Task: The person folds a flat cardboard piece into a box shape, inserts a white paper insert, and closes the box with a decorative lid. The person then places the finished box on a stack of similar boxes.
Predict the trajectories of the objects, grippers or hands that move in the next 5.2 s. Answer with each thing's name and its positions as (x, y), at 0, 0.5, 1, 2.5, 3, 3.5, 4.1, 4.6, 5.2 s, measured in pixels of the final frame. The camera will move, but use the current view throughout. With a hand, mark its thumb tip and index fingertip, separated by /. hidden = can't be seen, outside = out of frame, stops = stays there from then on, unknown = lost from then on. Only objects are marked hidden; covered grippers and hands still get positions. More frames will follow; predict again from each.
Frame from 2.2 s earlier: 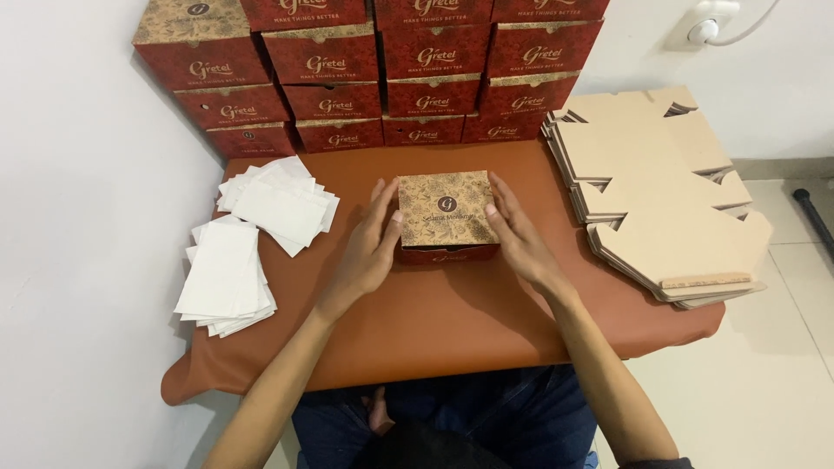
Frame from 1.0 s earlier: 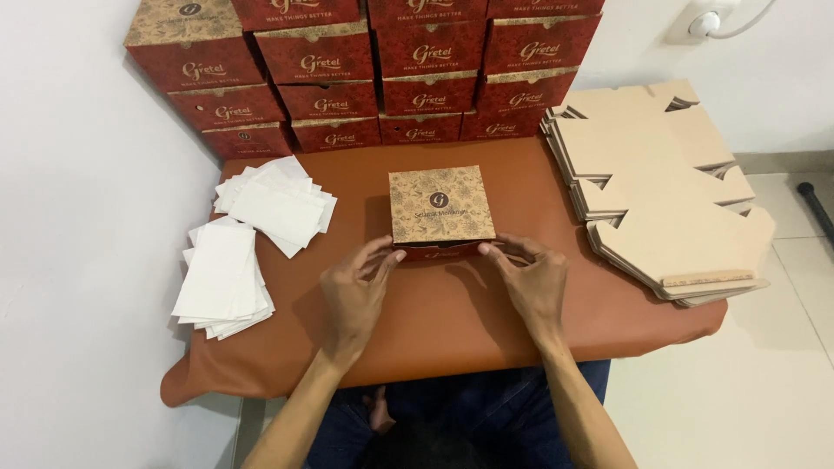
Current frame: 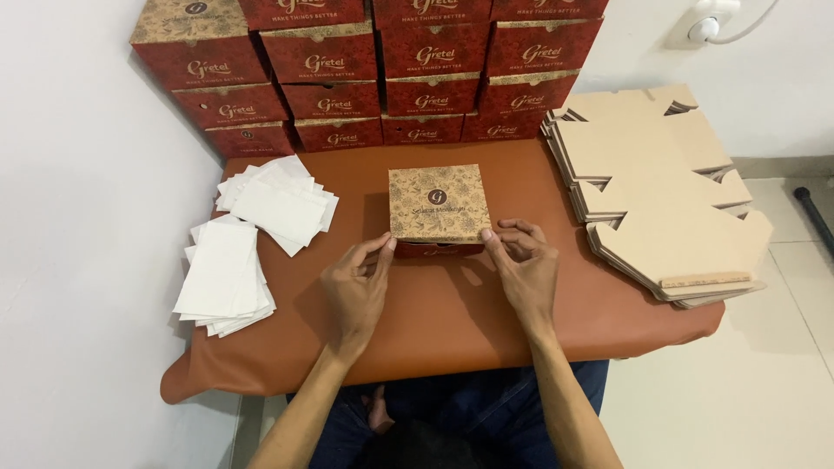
left hand: (389, 243)/(390, 240) (397, 246)/(392, 236) (421, 249)/(404, 233) (399, 234)/(407, 224) (400, 227)/(405, 222) (400, 226)/(401, 221) stops
right hand: (481, 234)/(487, 238) (483, 226)/(474, 241) (475, 224)/(468, 235) (476, 230)/(481, 227) (470, 231)/(476, 227) (468, 231)/(475, 234) (459, 240)/(473, 244) (460, 240)/(470, 239) (467, 229)/(473, 226)

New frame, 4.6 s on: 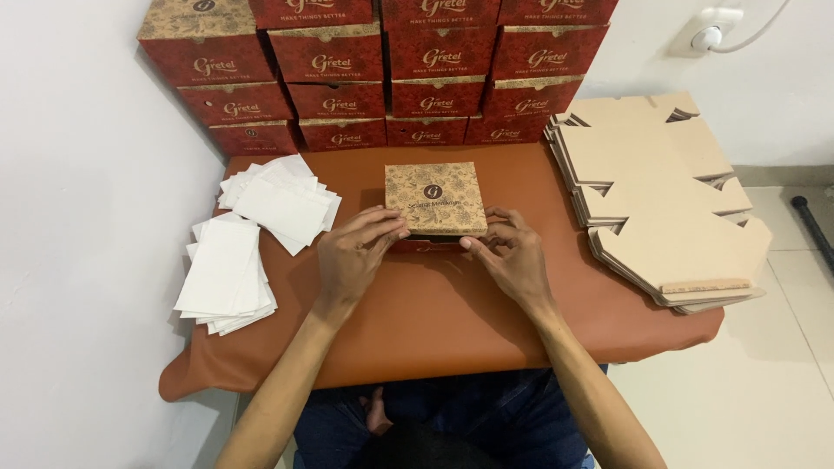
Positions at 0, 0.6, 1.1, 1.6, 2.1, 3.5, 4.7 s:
left hand: (405, 229)/(405, 224) (400, 229)/(400, 224) (399, 230)/(399, 225) (396, 226)/(397, 222) (399, 228)/(400, 223) (389, 227)/(382, 233) (388, 226)/(391, 198)
right hand: (463, 242)/(474, 241) (471, 231)/(476, 228) (469, 231)/(480, 226) (466, 226)/(481, 230) (464, 224)/(483, 219) (475, 224)/(484, 221) (459, 189)/(463, 156)

